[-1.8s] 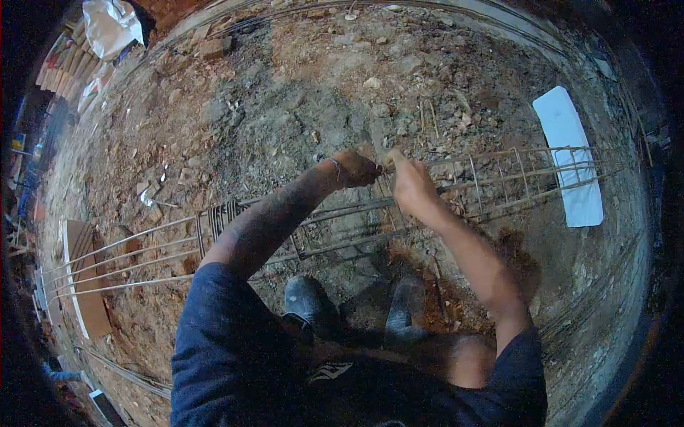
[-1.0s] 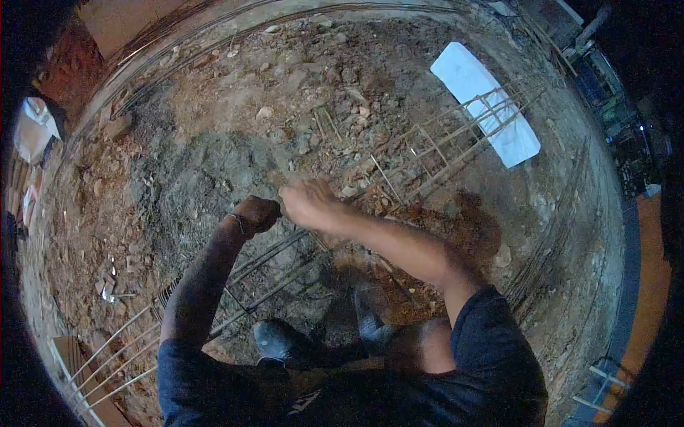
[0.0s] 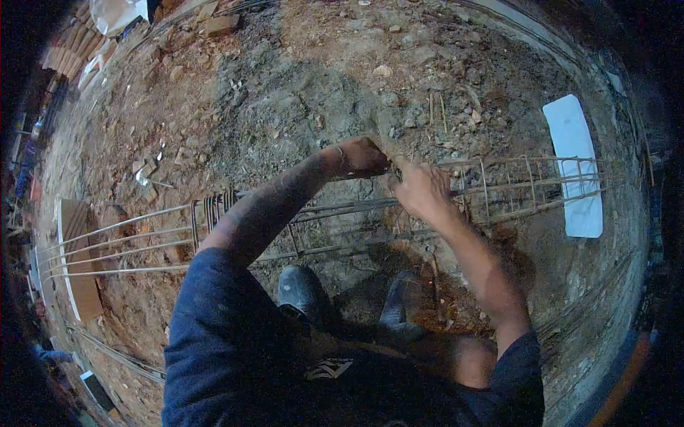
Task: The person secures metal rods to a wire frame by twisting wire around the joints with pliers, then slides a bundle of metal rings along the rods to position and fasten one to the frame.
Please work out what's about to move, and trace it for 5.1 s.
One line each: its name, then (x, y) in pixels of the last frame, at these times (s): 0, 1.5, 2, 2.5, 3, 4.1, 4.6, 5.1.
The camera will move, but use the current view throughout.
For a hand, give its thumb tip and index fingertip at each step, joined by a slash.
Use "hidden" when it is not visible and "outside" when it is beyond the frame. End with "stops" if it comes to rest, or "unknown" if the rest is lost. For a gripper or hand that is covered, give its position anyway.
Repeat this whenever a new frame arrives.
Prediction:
thin tie wire: (390, 164) (392, 159) (393, 163) (395, 151) (405, 147) (391, 148) (394, 158) (393, 151)
left hand: (377, 177)/(380, 168) (384, 155)/(379, 153) (387, 159)/(383, 153) (389, 156)/(387, 148) (397, 159)/(395, 154) (393, 134)/(391, 148) (386, 162)/(390, 156) (394, 142)/(394, 143)
right hand: (392, 180)/(400, 162) (411, 176)/(401, 153) (416, 187)/(408, 155) (405, 161)/(402, 140) (408, 142)/(411, 145) (398, 162)/(403, 152) (415, 167)/(410, 149) (398, 162)/(398, 148)

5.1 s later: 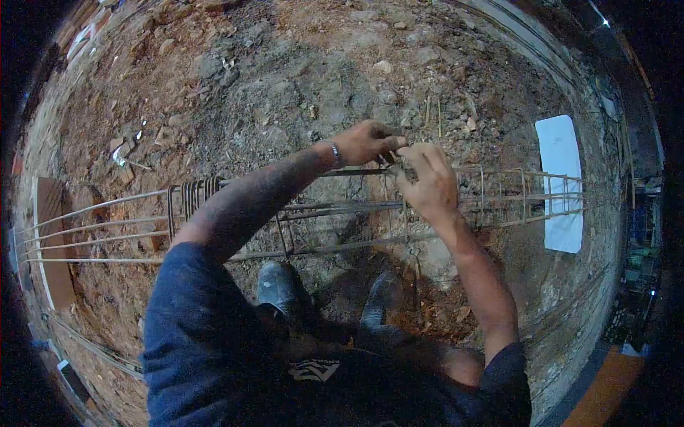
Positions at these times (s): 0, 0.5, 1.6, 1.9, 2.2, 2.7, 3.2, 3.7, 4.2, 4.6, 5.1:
long metal pliers: (416, 271) (416, 271) (416, 271) (411, 280) (427, 270) (482, 214) (411, 117) (398, 112) (402, 87) (394, 91) (431, 103)
thin tie wire: (398, 155) (391, 157) (386, 169) (372, 174) (362, 162) (382, 157) (364, 145) (362, 146) (385, 156) (391, 160) (392, 158)
left hand: (399, 145)/(397, 145) (388, 156)/(380, 159) (379, 160)/(365, 162) (366, 178)/(352, 173) (342, 198)/(347, 170) (361, 185)/(375, 157) (347, 181)/(346, 155) (368, 125)/(372, 112) (412, 145)/(412, 112) (410, 137)/(400, 112) (391, 138)/(370, 139)
right hand: (404, 168)/(406, 153) (402, 166)/(404, 159) (418, 283)/(428, 275) (406, 283)/(416, 277) (419, 291)/(426, 289) (495, 229)/(498, 229) (450, 118)/(446, 112) (421, 108)/(424, 107) (414, 100)/(406, 92) (404, 27)/(400, 52) (460, 40)/(438, 47)

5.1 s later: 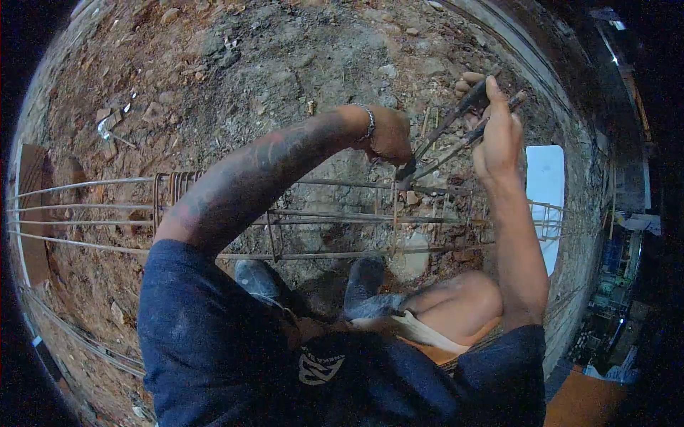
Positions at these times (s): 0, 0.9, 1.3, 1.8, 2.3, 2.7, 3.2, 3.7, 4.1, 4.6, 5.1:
long metal pliers: (450, 137) (423, 122) (441, 109) (448, 135) (460, 139) (461, 141) (448, 126) (449, 124) (432, 109) (405, 113) (378, 117)
thin tie wire: (397, 179) (394, 183) (395, 183) (397, 184) (398, 184) (400, 184) hidden hidden hidden (396, 170) (383, 175)
left hand: (397, 157)/(375, 155) (427, 148)/(424, 133) (455, 129)/(442, 128) (463, 159)/(458, 146) (477, 145)/(468, 156) (477, 154)/(470, 158) (458, 142)/(446, 137) (452, 133)/(437, 126) (437, 129)/(423, 105) (411, 216)/(386, 221) (376, 229)/(380, 228)
right hand: (491, 78)/(465, 77) (452, 31)/(436, 62) (443, 30)/(441, 65) (488, 64)/(465, 103) (541, 98)/(495, 87) (548, 96)/(498, 90) (477, 41)/(476, 80) (478, 48)/(474, 74) (430, 35)/(433, 66) (407, 27)/(415, 65) (357, 45)/(360, 63)

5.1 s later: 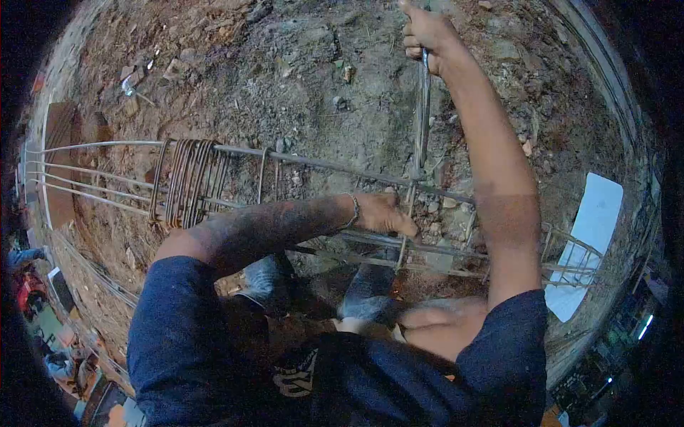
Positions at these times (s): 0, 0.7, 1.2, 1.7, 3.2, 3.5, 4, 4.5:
long metal pliers: (422, 102) (414, 103) (483, 154) (525, 186) (508, 143) (522, 151) (538, 183) (525, 186)
thin tie wire: (413, 179) (413, 176) (412, 201) (441, 199) (417, 190) (419, 195) (420, 197) (422, 192)
left hand: (394, 233)/(402, 231) (404, 229)/(394, 201) (397, 240)/(412, 236) (421, 252)/(392, 239) (397, 203)/(395, 185) (400, 202)/(398, 188) (399, 200)/(414, 181) (453, 156)/(473, 140)
right hand: (402, 5)/(405, 29) (383, 19)/(393, 31) (639, 92)/(598, 90) (638, 171)/(607, 112) (610, 76)/(568, 44) (639, 106)/(607, 75) (637, 154)/(614, 137) (640, 145)/(609, 119)

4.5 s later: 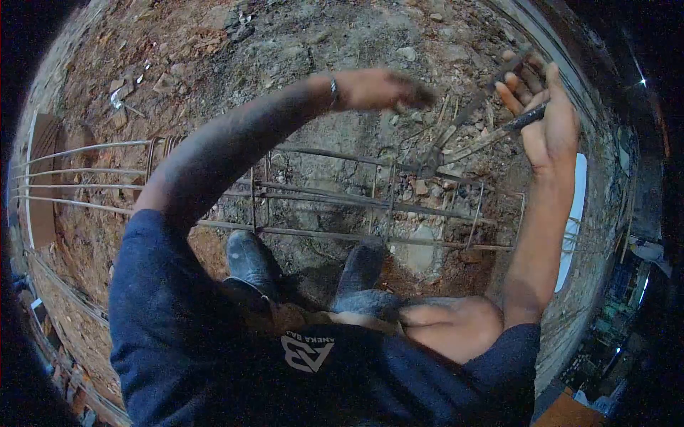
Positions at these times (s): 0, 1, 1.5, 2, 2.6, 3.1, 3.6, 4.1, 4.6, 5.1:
long metal pliers: (476, 123) (450, 109) (439, 106) (442, 104) (450, 100) (450, 94) (415, 97) (412, 93) (390, 100) (414, 92)
thin tie wire: (400, 156) (400, 156) (394, 164) (395, 163) (396, 163) (397, 165) (391, 163) (389, 165) (402, 144) (382, 155)
left hand: (416, 111)/(430, 105) (456, 107)/(463, 115) (448, 105)/(449, 119) (453, 81)/(461, 100) (453, 95)/(460, 94) (462, 120)/(459, 122) (405, 177)/(366, 152) (391, 201)/(392, 206) (390, 197)/(378, 194) (403, 113)/(372, 103)
right hand: (553, 64)/(525, 58) (513, 34)/(491, 20) (517, 37)/(487, 36) (518, 17)/(476, 20) (518, 15)/(482, 16) (529, 0)/(485, 26) (412, 1)/(421, 30) (409, 2)/(417, 32) (376, 27)/(376, 41) (420, 5)/(419, 22)

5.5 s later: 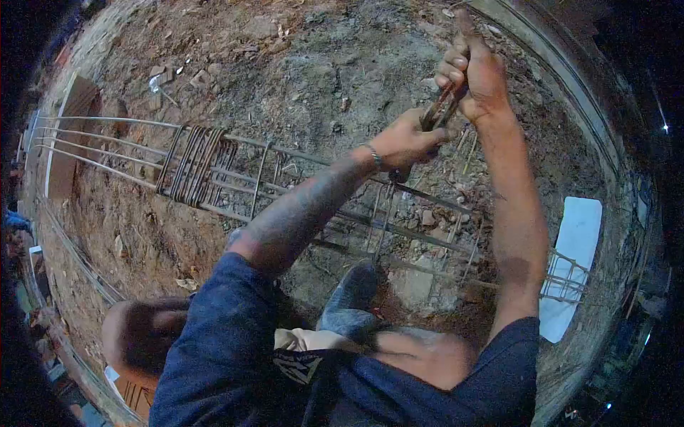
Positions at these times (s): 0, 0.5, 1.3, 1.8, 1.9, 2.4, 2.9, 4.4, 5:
long metal pliers: (436, 113) (435, 120) (445, 165) (424, 146) (419, 125) (385, 119) (377, 122) (327, 335) hidden
left hand: (455, 136)/(447, 138) (453, 139)/(435, 143) (437, 148)/(437, 141) (447, 164)/(435, 157) (441, 143)/(431, 140) (422, 134)/(411, 138) (428, 146)/(418, 115) (265, 182)/(258, 145) (260, 202)/(276, 152)
right hand: (466, 23)/(461, 50) (474, 21)/(459, 53) (483, 84)/(456, 107) (473, 59)/(449, 91) (416, 36)/(412, 66) (332, 21)/(365, 59) (323, 20)/(354, 43) (355, 305)/(393, 312) (271, 239)/(332, 218)

